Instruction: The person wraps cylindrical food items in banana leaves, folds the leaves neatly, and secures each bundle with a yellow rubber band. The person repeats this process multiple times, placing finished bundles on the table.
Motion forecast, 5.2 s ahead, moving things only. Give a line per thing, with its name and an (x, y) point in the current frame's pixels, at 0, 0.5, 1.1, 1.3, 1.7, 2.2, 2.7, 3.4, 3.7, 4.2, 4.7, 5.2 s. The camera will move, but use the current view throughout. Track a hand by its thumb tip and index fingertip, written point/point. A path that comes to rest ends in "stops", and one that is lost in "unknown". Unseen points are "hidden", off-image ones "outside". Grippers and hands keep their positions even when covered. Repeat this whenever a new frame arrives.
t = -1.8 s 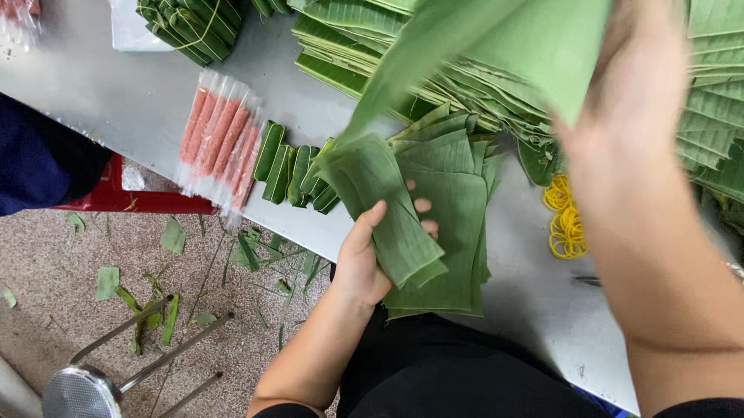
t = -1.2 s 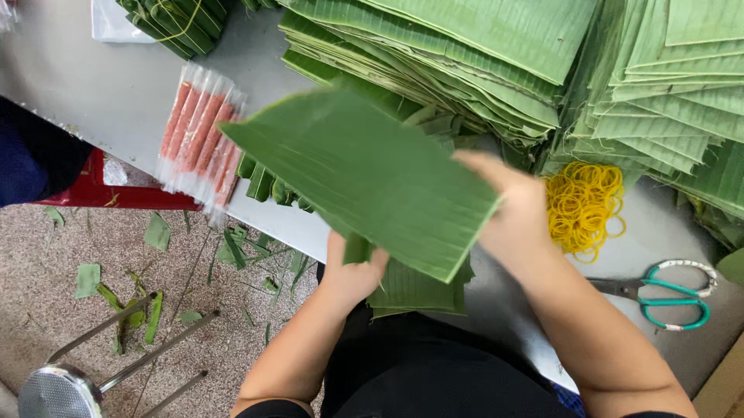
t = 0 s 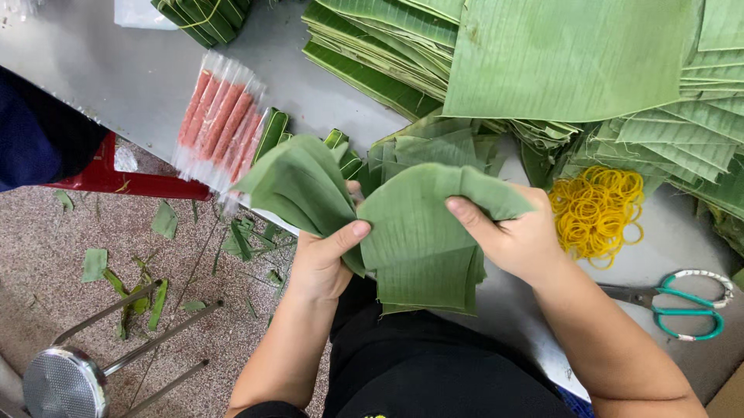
bunch of banana leaf strips: (305, 188) (349, 193) (299, 190) (333, 197) (311, 176) (301, 210) (116, 248) (284, 185) (334, 208) (352, 186) (360, 171) (353, 167)
pale green banana leaf sheet: (430, 215) (441, 212) (436, 231) (436, 231) hidden hidden hidden hidden hidden hidden hidden hidden
pale green banana leaf sheet: (567, 56) (567, 56) (567, 56) (564, 53) (428, 182) (408, 206) (442, 219) stops
pale green banana leaf sheet: hidden hidden hidden hidden (551, 30) (551, 30) (551, 30) (551, 30) (511, 9) (476, 19) (441, 133) (415, 102)
left hand: (363, 223)/(350, 186) (388, 224)/(400, 210) (309, 202)/(328, 161) (341, 208)/(360, 169) (341, 220)/(348, 191) (340, 245)/(343, 234) (300, 226)/(297, 200) (311, 221)/(321, 180) (336, 233)/(360, 196) (339, 186)/(373, 172) (369, 175)/(385, 155) (359, 172)/(376, 156)
right hand: (455, 208)/(457, 189) (470, 198)/(473, 179) (474, 180)/(488, 147) (497, 126)/(501, 94) (412, 279)/(387, 253) (403, 235)/(416, 171) (403, 225)/(409, 176) (497, 98)/(501, 80) (471, 40)/(497, 6) (605, 42)/(586, 26) (479, 203)/(493, 193) (457, 128)/(439, 117)

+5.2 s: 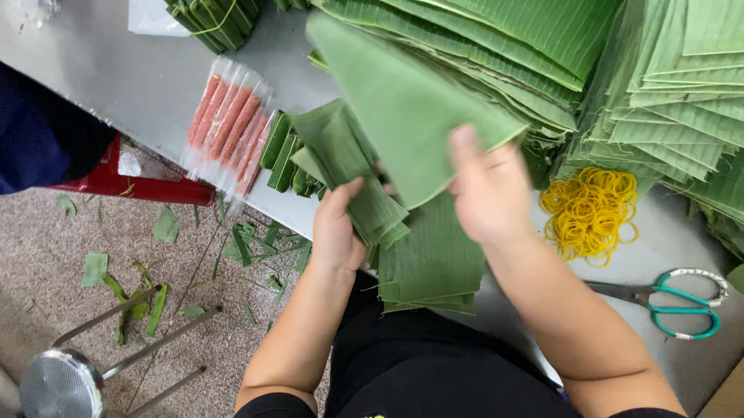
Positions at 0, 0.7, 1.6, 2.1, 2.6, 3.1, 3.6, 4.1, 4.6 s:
bunch of banana leaf strips: (351, 172) (281, 144) (316, 163) (241, 167) (299, 184) (337, 178) (326, 182) (341, 187) (248, 197)
pale green banana leaf sheet: (413, 110) (398, 191) (419, 199) (592, 192) (411, 174) (432, 221) (396, 223) (427, 227) (427, 227)
large dark green banana leaf: (541, 29) (541, 29) (541, 29) (541, 29) (541, 29) (541, 29) (541, 29) (541, 29) (510, 13)
left hand: (357, 177)/(374, 161) (353, 196)/(348, 177) (379, 214)/(368, 186) (275, 173)/(270, 161) (362, 204)/(343, 184) (386, 231)/(380, 219) (365, 217)/(356, 198) (368, 217)/(366, 208) (262, 215)/(271, 176)
right hand: (454, 134)/(437, 123) (483, 198)/(480, 208) (423, 260)/(417, 228) (602, 237)/(560, 275) (432, 273)/(432, 291) (478, 245)/(474, 215) outside/(739, 76) (456, 59)/(460, 31) (528, 10)/(528, 3)

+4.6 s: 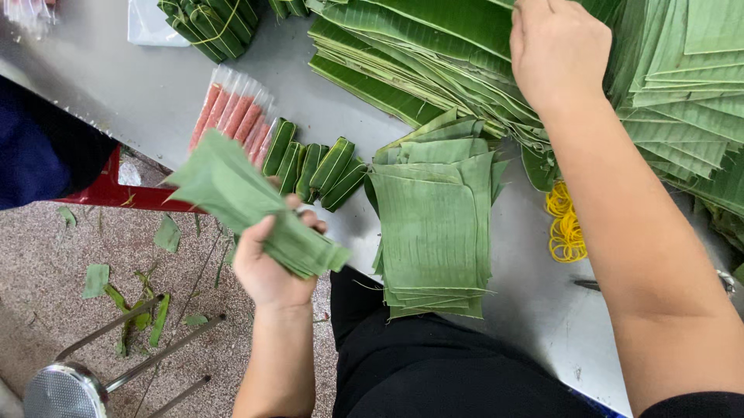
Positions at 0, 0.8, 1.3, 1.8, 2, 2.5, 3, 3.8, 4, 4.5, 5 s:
bunch of banana leaf strips: (253, 203) (351, 202) (328, 162) (293, 163) (283, 180) (318, 202) (400, 249) (431, 307) (435, 302) (425, 234) (422, 235)
large dark green banana leaf: (511, 23) (519, 81) (468, 127) (430, 124) (420, 122) (455, 85) stops
left hand: (268, 222)/(276, 183) (356, 206)/(379, 194) (386, 203)/(391, 181) (354, 200)/(372, 179) (320, 221)/(331, 196) (367, 242)/(380, 220) (369, 222)/(408, 217) (454, 312)/(453, 302) (455, 310)/(456, 295) (249, 144)/(227, 126) (259, 135)/(242, 125)
right hand: (527, 19)/(527, 13) (630, 22)/(609, 7) (493, 182)/(468, 180) (509, 110)/(493, 113) (510, 111)/(490, 114) (439, 105)/(414, 89) (423, 311)/(405, 275) (431, 290)/(461, 282) (439, 284)/(452, 272) (425, 274)/(396, 252) (415, 280)/(408, 257)

